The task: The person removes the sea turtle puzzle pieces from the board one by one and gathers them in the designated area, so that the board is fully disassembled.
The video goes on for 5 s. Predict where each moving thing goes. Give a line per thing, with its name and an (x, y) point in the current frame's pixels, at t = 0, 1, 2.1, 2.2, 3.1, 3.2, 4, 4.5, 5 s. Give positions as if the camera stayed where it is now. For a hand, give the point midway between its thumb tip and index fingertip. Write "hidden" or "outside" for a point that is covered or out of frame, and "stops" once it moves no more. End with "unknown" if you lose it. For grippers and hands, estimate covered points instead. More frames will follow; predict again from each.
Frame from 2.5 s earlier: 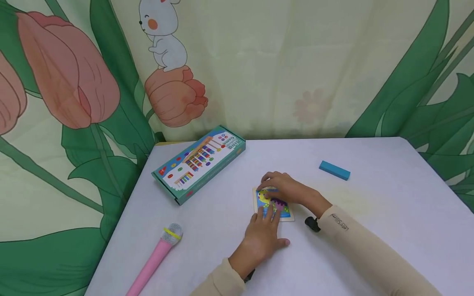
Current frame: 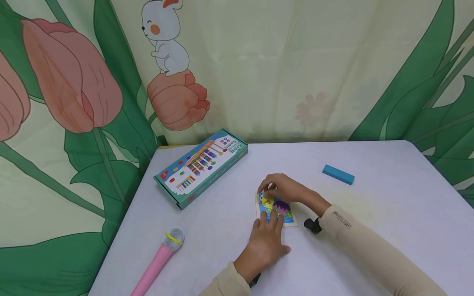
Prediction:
blue and yellow turtle-face puzzle piece: (264, 198) (299, 188) hidden hidden (301, 189) stops
blue puzzle edge piece with yellow patch: (275, 199) (275, 199) (275, 199) (276, 198) (314, 188) stops
blue puzzle corner piece with purple patch: (285, 198) (285, 198) (285, 198) (285, 198) (285, 198) (285, 198) (285, 198) (284, 197) (296, 185)
right hand: (265, 194) (301, 186) (273, 199) (275, 197) (318, 185) (317, 185) (302, 188) (285, 203) (301, 183)

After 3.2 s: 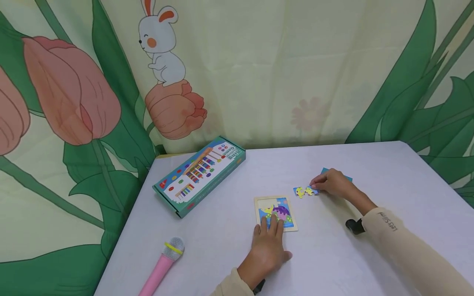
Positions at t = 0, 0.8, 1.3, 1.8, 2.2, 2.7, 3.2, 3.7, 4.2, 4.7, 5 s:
blue puzzle corner piece with purple patch: (283, 202) (283, 202) (283, 201) (294, 188) (327, 189) stops
right hand: (315, 188) (300, 191) (284, 207) (299, 187) (329, 186) (328, 186) (328, 187) (327, 187) (285, 198) (267, 215) (267, 215)

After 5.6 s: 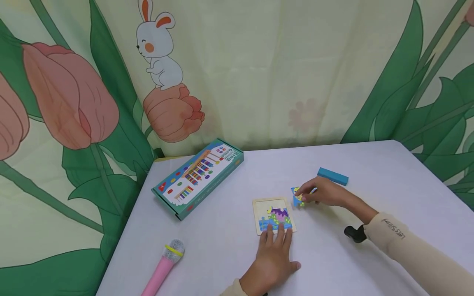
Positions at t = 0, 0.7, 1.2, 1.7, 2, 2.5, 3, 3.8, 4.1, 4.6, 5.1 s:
yellow, green and purple puzzle piece: (274, 215) (274, 215) (274, 214) (274, 213) (280, 208) (316, 202) stops
purple turtle-shell puzzle piece: (284, 214) (284, 214) (284, 214) (284, 214) (284, 214) (284, 214) (284, 214) (282, 213) (284, 211) (329, 199) (329, 203)
right hand: (300, 200) (304, 203) (277, 213) (276, 213) (283, 202) (319, 197) (319, 200) (285, 213) (290, 208) (331, 197) (333, 201)

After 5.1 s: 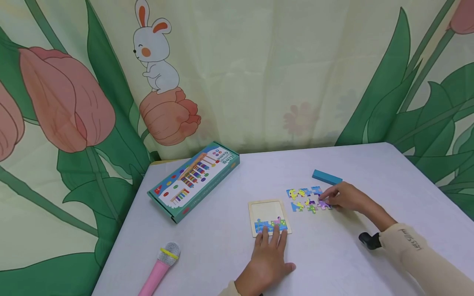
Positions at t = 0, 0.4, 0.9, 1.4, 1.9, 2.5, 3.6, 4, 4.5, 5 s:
blue water puzzle corner piece: (260, 226) (260, 226) (260, 226) (260, 226) (260, 226) (260, 226) (269, 219) (299, 222) (302, 223) hidden
right hand: (328, 202) (327, 201) (328, 202) (311, 202) (271, 217) (262, 226) (272, 215) (301, 218) (303, 221) (286, 219)

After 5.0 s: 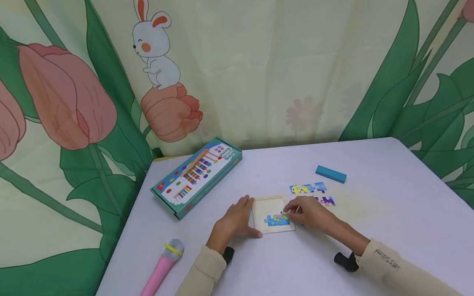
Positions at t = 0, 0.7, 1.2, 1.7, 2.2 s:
blue water puzzle edge piece: (273, 220) (270, 223) (296, 210) (320, 218) (319, 219)
right hand: (290, 216) (275, 224) (301, 207) (326, 214) (324, 215)

